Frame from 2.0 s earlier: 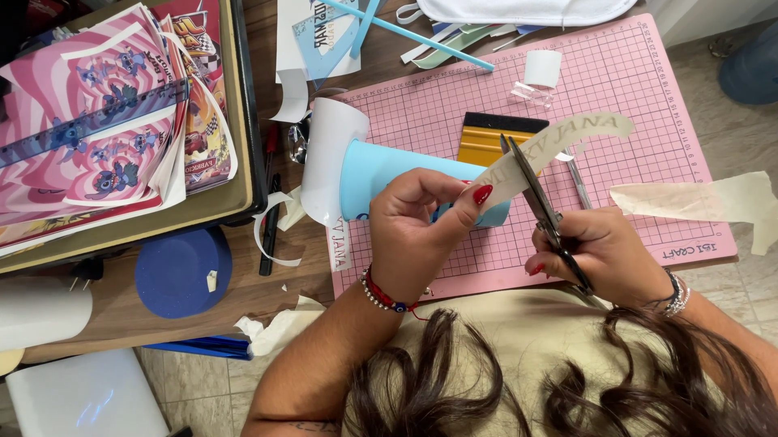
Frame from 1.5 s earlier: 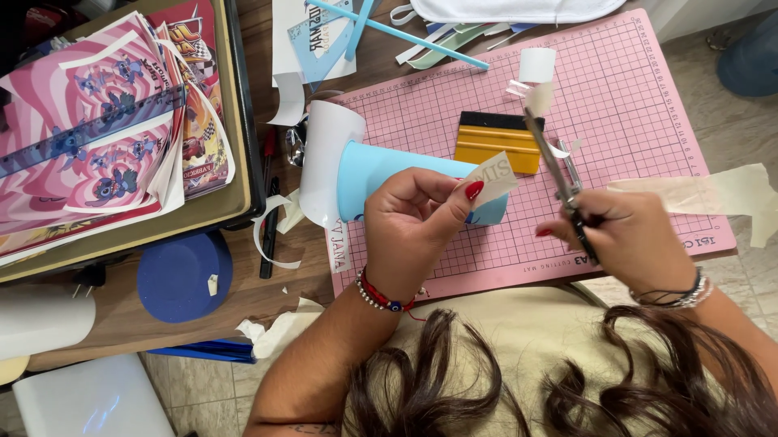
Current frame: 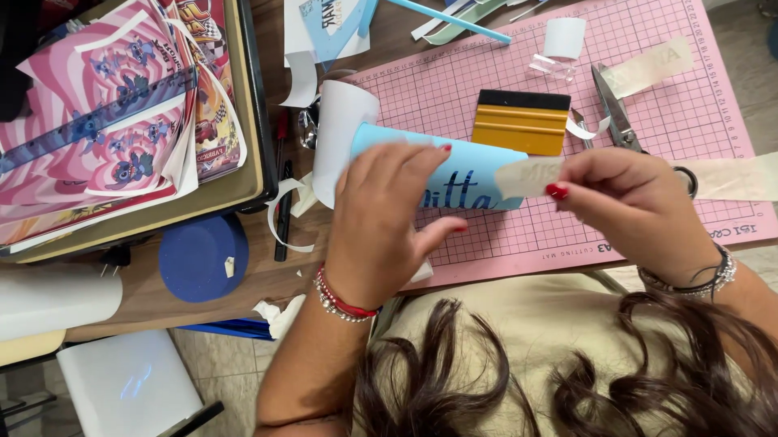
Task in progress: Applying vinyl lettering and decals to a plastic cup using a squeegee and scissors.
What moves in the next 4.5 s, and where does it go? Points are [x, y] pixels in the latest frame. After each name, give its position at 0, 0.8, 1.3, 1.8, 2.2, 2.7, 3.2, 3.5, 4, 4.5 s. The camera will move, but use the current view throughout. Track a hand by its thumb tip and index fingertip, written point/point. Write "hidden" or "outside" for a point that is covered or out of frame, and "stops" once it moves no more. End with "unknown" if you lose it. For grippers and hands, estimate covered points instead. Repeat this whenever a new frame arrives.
light blue plastic cup: [440, 170] [472, 170] [479, 160] [479, 152] [481, 150] [486, 152] stops
MIS lettering transfer tape piece: [529, 177] [546, 177] [489, 204] [479, 197] stops
left hand: [455, 231]/[446, 162] [473, 230]/[430, 138] [464, 210]/[432, 144] [468, 205]/[438, 140] [458, 191]/[439, 141] [457, 192]/[440, 144] stops
right hand: [556, 195]/[550, 195] [579, 179]/[575, 184] [518, 202]/[516, 211] [508, 201]/[505, 202] [500, 201]/[502, 206] [499, 203]/[508, 213] [499, 203]/[509, 207] [496, 206]/[507, 208] stops

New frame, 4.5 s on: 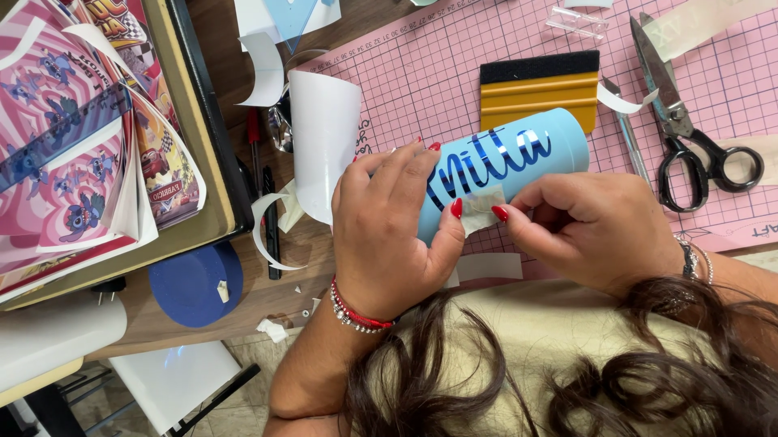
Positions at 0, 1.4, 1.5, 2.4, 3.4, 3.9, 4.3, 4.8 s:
left hand: [454, 212]/[435, 156] [445, 218]/[434, 153] [447, 216]/[434, 154] [450, 216]/[435, 155] [450, 216]/[434, 156] [451, 216]/[434, 155] [474, 212]/[435, 155] [472, 221]/[438, 151]
right hand: [505, 215]/[521, 211] [503, 222]/[517, 216] [504, 221]/[519, 217] [503, 220]/[521, 216] [501, 218]/[521, 216] [517, 216]/[550, 225] [490, 204]/[537, 184] [499, 205]/[557, 162]

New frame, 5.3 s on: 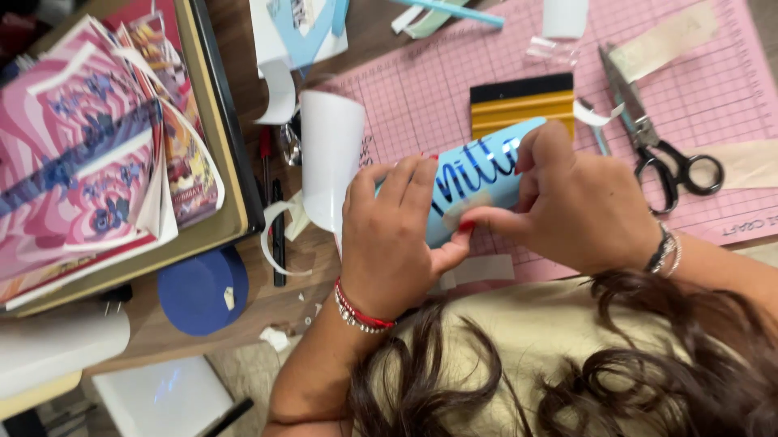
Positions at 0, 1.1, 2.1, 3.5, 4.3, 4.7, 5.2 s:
light blue plastic cup: [473, 176] [442, 168] [437, 184] [439, 187] [443, 175] [440, 178] [443, 185]
yellow squeegee with black edge: [521, 106] [549, 68] [480, 153] [478, 139] [504, 129] [499, 133] [485, 152]
MIS lettering transfer tape piece: [472, 208] [450, 200] [449, 203] [450, 196] [452, 190] [448, 192] [450, 201]
left hand: [465, 227]/[432, 160] [452, 222]/[397, 160] [455, 220]/[403, 161] [449, 222]/[403, 163] [444, 221]/[400, 160] [443, 220]/[401, 161] [451, 226]/[405, 163]
right hand: [474, 219]/[536, 157] [556, 102]/[581, 65] [481, 181]/[507, 117] [475, 182]/[499, 114] [498, 169]/[537, 104] [494, 175]/[527, 113] [484, 196]/[506, 128]

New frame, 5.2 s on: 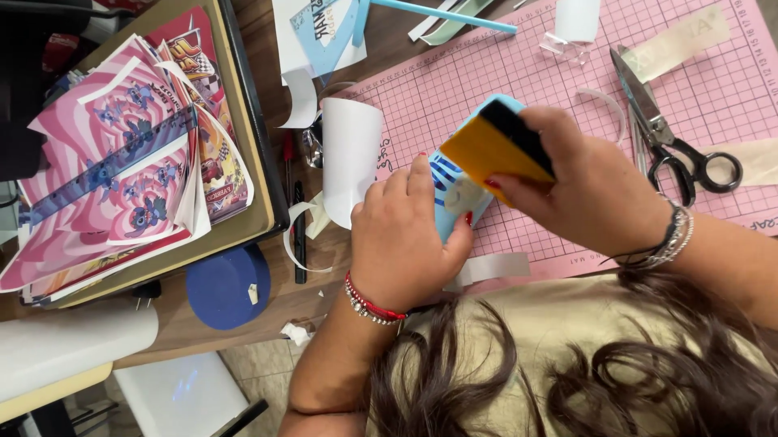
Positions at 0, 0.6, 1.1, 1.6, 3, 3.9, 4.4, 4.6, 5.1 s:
light blue plastic cup: [457, 182] [470, 168] [438, 159] [428, 177] [444, 166] [456, 171] [469, 162] [469, 156] [470, 138]
yellow squeegee with black edge: [498, 149] [549, 95] [559, 191] stops
MIS lettering transfer tape piece: [464, 197] [472, 195] [449, 184] hidden [476, 192] [556, 69] [507, 76] stops
left hand: [465, 221]/[422, 160] [468, 224]/[422, 159] [441, 217]/[396, 150] [443, 233]/[406, 157] [440, 230]/[406, 156] [440, 232]/[417, 158] [439, 222]/[428, 153] [443, 217]/[433, 151] [449, 209]/[437, 144]
right hand: [497, 193]/[519, 127] [546, 122]/[584, 63] [540, 158]/[543, 106] [442, 204]/[430, 203] [497, 188]/[485, 181] [556, 48]/[556, 33] [599, 17]/[601, 23] [658, 21]/[649, 4] [702, 82]/[725, 61]

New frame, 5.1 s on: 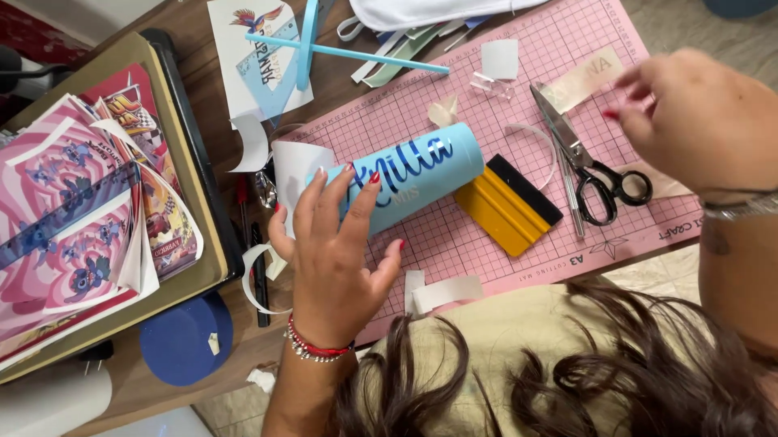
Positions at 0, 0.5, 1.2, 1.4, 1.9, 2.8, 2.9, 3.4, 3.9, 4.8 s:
light blue plastic cup: [407, 177] [391, 191] [386, 175] [383, 170] stops
JANA lettering transfer tape strip: [581, 80] [578, 88] [443, 173] [430, 181] [429, 172] [432, 172] stops
left hand: [398, 243]/[376, 186] [376, 285]/[349, 235] [412, 215]/[383, 182] [423, 212]/[390, 180] [415, 198]/[399, 176] [420, 195]/[403, 178] [420, 195]/[403, 178] [422, 196]/[403, 177] [420, 197]/[403, 178] [423, 197]/[393, 177]
right hand: [607, 110]/[624, 89] [603, 57]/[620, 70] [464, 164]/[483, 161] [454, 172]/[473, 168] [459, 167]/[478, 162] [464, 167]/[482, 162] stops

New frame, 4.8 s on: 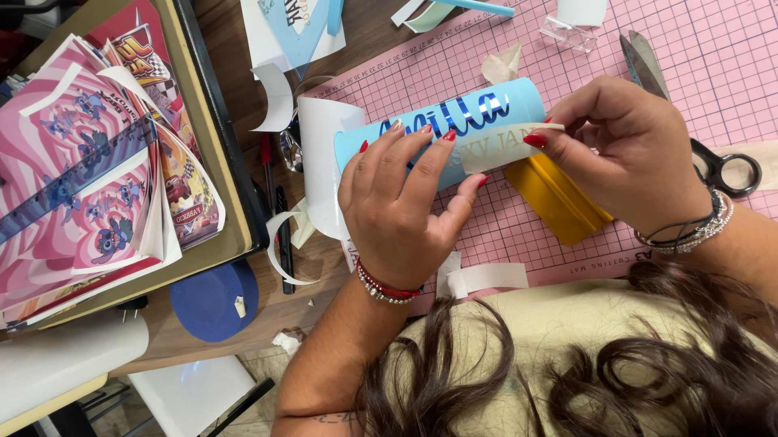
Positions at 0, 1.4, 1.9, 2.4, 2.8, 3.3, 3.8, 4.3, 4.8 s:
black-handled scissors: [675, 127] [665, 128] [673, 120] [725, 71] [756, 84] [572, 214] [558, 207] [561, 195] [566, 175]
light blue plastic cup: [440, 135] [431, 193] stops
JANA lettering transfer tape strip: [504, 146] [459, 129] [457, 128] [164, 53] [226, 25] [529, 99] [548, 105] [555, 93] [546, 81]
left hand: [479, 171]/[446, 146] [419, 198]/[424, 185] [415, 222]/[420, 201] [185, 241]/[156, 169] [130, 194]/[121, 162] [489, 190]/[482, 203] [498, 202]/[488, 205] [504, 197]/[495, 197] [507, 184]/[499, 188]
right hand: [534, 138]/[556, 132] [693, 180]/[727, 136] [691, 167]/[708, 151] [743, 119]/[768, 81] [716, 178]/[690, 115] [582, 311]/[536, 224] [549, 283]/[557, 246] [549, 262]/[565, 244] [557, 215]/[558, 212]

